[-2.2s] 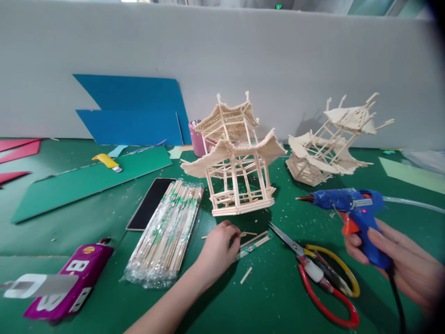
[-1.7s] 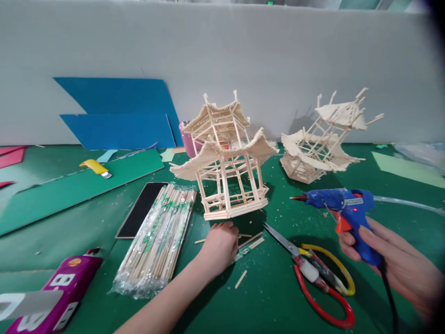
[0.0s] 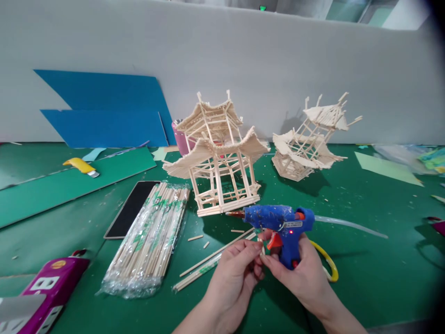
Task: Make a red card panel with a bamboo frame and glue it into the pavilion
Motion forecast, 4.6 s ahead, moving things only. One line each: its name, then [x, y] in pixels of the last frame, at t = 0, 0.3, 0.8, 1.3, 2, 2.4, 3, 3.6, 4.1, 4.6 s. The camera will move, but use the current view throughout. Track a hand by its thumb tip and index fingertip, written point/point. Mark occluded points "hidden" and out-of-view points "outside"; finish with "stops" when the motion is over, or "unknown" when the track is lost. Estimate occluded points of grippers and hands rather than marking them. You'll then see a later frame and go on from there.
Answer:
blue hot glue gun: [285, 224] [286, 224] [288, 226] [288, 225] [292, 225] [324, 210] [319, 217] stops
small bunch of short bamboo pieces: [262, 248] [262, 248] [263, 248] [260, 247] [259, 243] [251, 241] [249, 238] [253, 245] [253, 243] [251, 241]
left hand: [263, 243]/[261, 255] [264, 243]/[262, 254] [266, 247]/[263, 251] [264, 247]/[261, 249] [264, 244]/[259, 251] [254, 243]/[251, 252] [254, 238]/[248, 246] [261, 246]/[254, 256] [258, 243]/[258, 247] [255, 242]/[253, 246]
right hand: [264, 255]/[275, 242] [264, 256]/[273, 240] [264, 258]/[273, 241] [264, 257]/[271, 239] [267, 260]/[274, 238] [316, 234]/[312, 230] [321, 231]/[323, 221] [253, 259]/[247, 238] [254, 254]/[247, 233] [256, 260]/[252, 229]

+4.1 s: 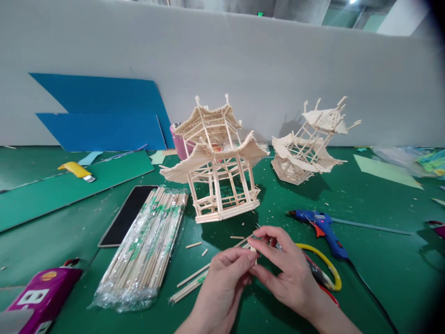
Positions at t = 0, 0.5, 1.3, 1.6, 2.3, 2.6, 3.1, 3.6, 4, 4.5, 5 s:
scissors with red and yellow handles: [311, 268] [311, 268] [302, 264] [300, 274] [285, 281] [283, 280] [281, 280] [280, 282] [279, 284] [280, 277] [280, 282]
small bunch of short bamboo pieces: [253, 252] [251, 250] [235, 246] [234, 250] [230, 269] [231, 268] [230, 270] [230, 271] [230, 272] [227, 256] [228, 260]
left hand: [258, 253]/[258, 257] [255, 251]/[254, 255] [238, 248]/[240, 256] [238, 252]/[242, 256] [229, 270]/[237, 267] [229, 269]/[240, 270] [229, 267]/[238, 268] [226, 264]/[236, 268] [231, 264]/[236, 277] [229, 260]/[232, 265] [229, 263]/[236, 267]
right hand: [255, 264]/[247, 241] [256, 270]/[253, 237] [321, 283]/[307, 256] [304, 287]/[295, 254] [296, 304]/[280, 251] [294, 303]/[278, 251] [288, 311]/[273, 254] [283, 315]/[271, 269] [276, 305]/[274, 291] [277, 302]/[278, 280] [278, 308]/[277, 273]

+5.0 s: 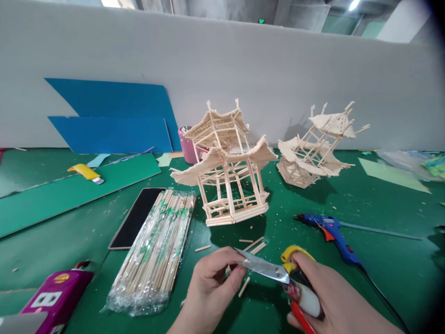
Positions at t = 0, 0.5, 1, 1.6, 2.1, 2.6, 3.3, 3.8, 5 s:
scissors with red and yellow handles: [296, 286] [295, 286] [294, 286] [292, 282] [291, 279] [292, 281] [291, 287] [298, 252] [286, 245]
small bunch of short bamboo pieces: [244, 263] [243, 265] [244, 264] [242, 256] [242, 253] [242, 260] [245, 263] [251, 251] [265, 260]
left hand: [245, 266]/[252, 270] [244, 267]/[252, 273] [246, 269]/[254, 272] [244, 258]/[244, 260] [246, 257]/[246, 256] [249, 263]/[255, 269] [249, 267]/[256, 275] [253, 252]/[257, 263] [270, 255]/[274, 267]
right hand: [294, 313]/[290, 277] [292, 313]/[288, 276] [293, 312]/[288, 274] [291, 307]/[288, 283] [289, 299]/[283, 271] [291, 304]/[288, 278] [287, 304]/[287, 286] [272, 259]/[275, 252] [263, 245]/[269, 235]

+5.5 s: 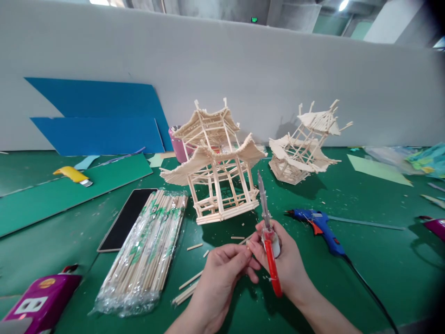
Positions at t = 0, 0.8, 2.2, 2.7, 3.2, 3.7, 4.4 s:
scissors with red and yellow handles: [269, 240] [279, 245] [283, 270] [282, 277] [281, 279] [281, 284] [283, 277]
small bunch of short bamboo pieces: [248, 247] [236, 241] [233, 251] [234, 256] [236, 259] [237, 262] [242, 269]
left hand: [255, 249]/[261, 260] [241, 244]/[244, 246] [236, 255]/[245, 263] [234, 261]/[245, 267] [233, 265]/[247, 272] [238, 266]/[248, 276] [246, 275]/[250, 279]
right hand: [249, 241]/[256, 231] [262, 261]/[271, 246] [278, 280]/[279, 268] [282, 296]/[277, 275] [277, 295]/[274, 272] [280, 303]/[275, 276] [280, 295]/[277, 265]

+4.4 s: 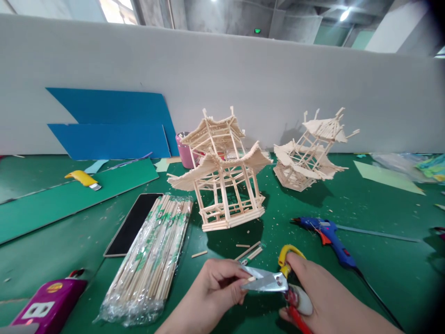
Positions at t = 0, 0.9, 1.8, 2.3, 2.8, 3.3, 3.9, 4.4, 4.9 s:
scissors with red and yellow handles: [291, 289] [289, 292] [289, 285] [289, 287] [289, 289] [288, 287] [288, 289] [291, 269] [292, 276]
small bunch of short bamboo pieces: [250, 279] [246, 278] [252, 282] [253, 287] [251, 287] [248, 279] [251, 281] [251, 276] [247, 266]
left hand: [256, 285]/[259, 290] [251, 284]/[252, 285] [255, 284]/[259, 288] [255, 288]/[260, 297] [253, 286]/[258, 297] [249, 282]/[254, 286] [256, 282]/[260, 291] [250, 275]/[253, 280] [246, 268]/[248, 268]
right hand: [289, 309]/[285, 276] [290, 311]/[285, 290] [292, 312]/[283, 269] [289, 298]/[286, 275] [291, 303]/[285, 279] [288, 297]/[287, 282] [288, 304]/[286, 282] [287, 279]/[292, 269] [285, 291]/[292, 278]

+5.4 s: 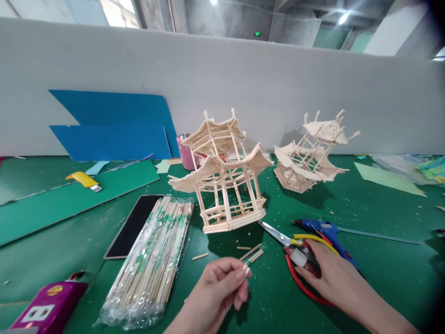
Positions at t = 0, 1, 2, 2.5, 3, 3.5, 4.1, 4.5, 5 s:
blue hot glue gun: [327, 230] [327, 230] [326, 231] [334, 204] [301, 185] [293, 188] [296, 189] [290, 185] [284, 182]
small bunch of short bamboo pieces: [246, 269] [248, 260] [245, 210] [240, 203] [236, 201] [234, 201] stops
left hand: [248, 268]/[249, 279] [258, 261]/[258, 270] [253, 216]/[248, 211] [245, 205]/[247, 208] [241, 203]/[244, 206] [239, 203]/[242, 206] stops
right hand: [302, 262]/[301, 245] [254, 257]/[248, 258] [334, 250]/[335, 242] [337, 224]/[320, 218] [303, 210]/[297, 199] [292, 212]/[288, 196] [293, 213]/[293, 192] [289, 209]/[286, 198] [283, 206]/[280, 193]

